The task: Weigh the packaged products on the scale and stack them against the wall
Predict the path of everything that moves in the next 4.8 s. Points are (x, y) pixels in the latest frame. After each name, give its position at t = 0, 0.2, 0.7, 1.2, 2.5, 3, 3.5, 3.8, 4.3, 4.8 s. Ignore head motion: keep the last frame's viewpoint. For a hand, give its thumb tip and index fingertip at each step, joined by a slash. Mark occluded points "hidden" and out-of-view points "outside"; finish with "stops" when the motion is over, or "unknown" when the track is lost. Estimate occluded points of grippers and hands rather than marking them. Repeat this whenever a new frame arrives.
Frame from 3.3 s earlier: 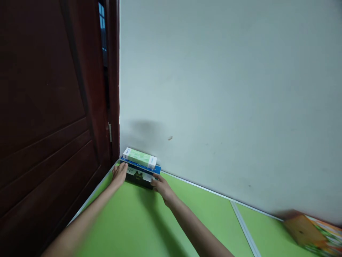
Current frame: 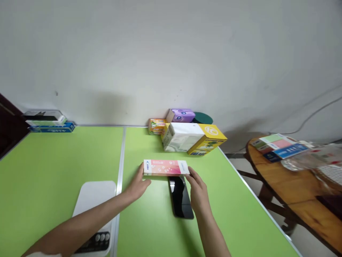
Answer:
pink toothpaste box: (166, 168) (131, 184) (100, 200) (102, 198) (50, 112) stops
white Super Meal box: (183, 137) (183, 137) (183, 137) (183, 137) (183, 137) (183, 137) (183, 137) (182, 135) (181, 134) (151, 165)
right hand: (185, 172)/(186, 165) (154, 196)/(157, 181) (128, 211)/(137, 197) (114, 206)/(124, 193) (53, 120)/(54, 118) (90, 222)/(92, 210) (184, 194)/(180, 185) (198, 147)/(199, 137) (190, 134)/(192, 130) (161, 177)/(167, 149)

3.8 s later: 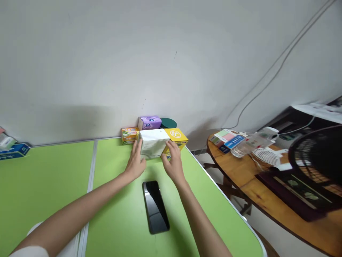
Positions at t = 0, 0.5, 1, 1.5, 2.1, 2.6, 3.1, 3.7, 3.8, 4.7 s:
white Super Meal box: (153, 142) (152, 141) (118, 181) (39, 246) (29, 245) outside (28, 167) (38, 138) (37, 139) (33, 141)
left hand: (144, 158)/(142, 139) (147, 147)/(146, 138) (77, 198)/(73, 180) outside outside/(8, 217) outside (15, 192)/(25, 178) (45, 157)/(38, 149) (45, 159)/(40, 150) (61, 247)/(78, 223)
right hand: (163, 153)/(164, 143) (156, 141)/(159, 136) (124, 196)/(131, 162) outside/(81, 206) outside/(69, 209) outside (34, 184)/(52, 161) (47, 148)/(50, 138) (48, 149)/(51, 138) outside/(77, 235)

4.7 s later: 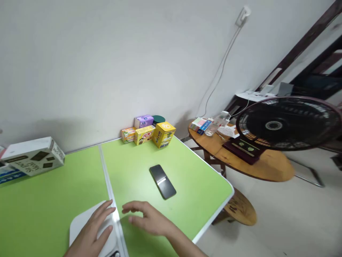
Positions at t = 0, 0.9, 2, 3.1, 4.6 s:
yellow WATER box: (164, 134) (168, 138) (93, 224) outside outside
left hand: (111, 222)/(115, 207) (172, 150)/(162, 136) outside outside (93, 236)/(105, 224)
right hand: (128, 220)/(121, 209) (175, 143)/(172, 135) (120, 245)/(126, 204) outside outside/(93, 235)

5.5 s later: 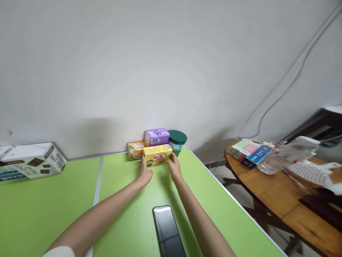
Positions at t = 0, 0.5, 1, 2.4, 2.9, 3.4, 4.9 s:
light yellow snack box: (158, 155) (90, 232) outside outside outside (1, 182) (1, 182)
left hand: (152, 173)/(143, 154) outside/(41, 247) outside outside unknown
right hand: (166, 161)/(167, 151) outside/(119, 239) outside outside/(17, 188) unknown

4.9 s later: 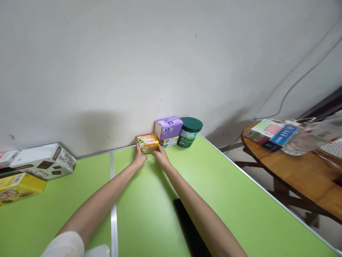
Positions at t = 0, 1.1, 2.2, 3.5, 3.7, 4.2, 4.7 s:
orange soap pack: (148, 143) outside (54, 193) (48, 183) stops
purple tissue pack: (168, 127) (168, 127) (168, 127) (168, 127) (168, 127) (167, 128) (156, 140)
left hand: (147, 159)/(138, 141) outside (41, 214)/(37, 191) (95, 256)/(109, 238) (138, 216)/(148, 201) (164, 141)/(153, 129) (150, 162)/(142, 142)
right hand: (153, 154)/(151, 144) outside (46, 211)/(56, 185) outside (168, 215)/(162, 197) (179, 133)/(183, 120) (169, 157)/(167, 139)

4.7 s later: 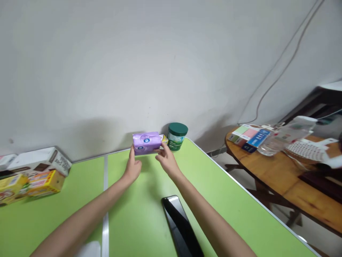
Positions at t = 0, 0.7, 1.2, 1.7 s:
purple tissue pack: (147, 143) outside outside (18, 243)
left hand: (140, 162)/(133, 144) outside outside outside
right hand: (156, 157)/(155, 140) outside outside outside/(30, 236)

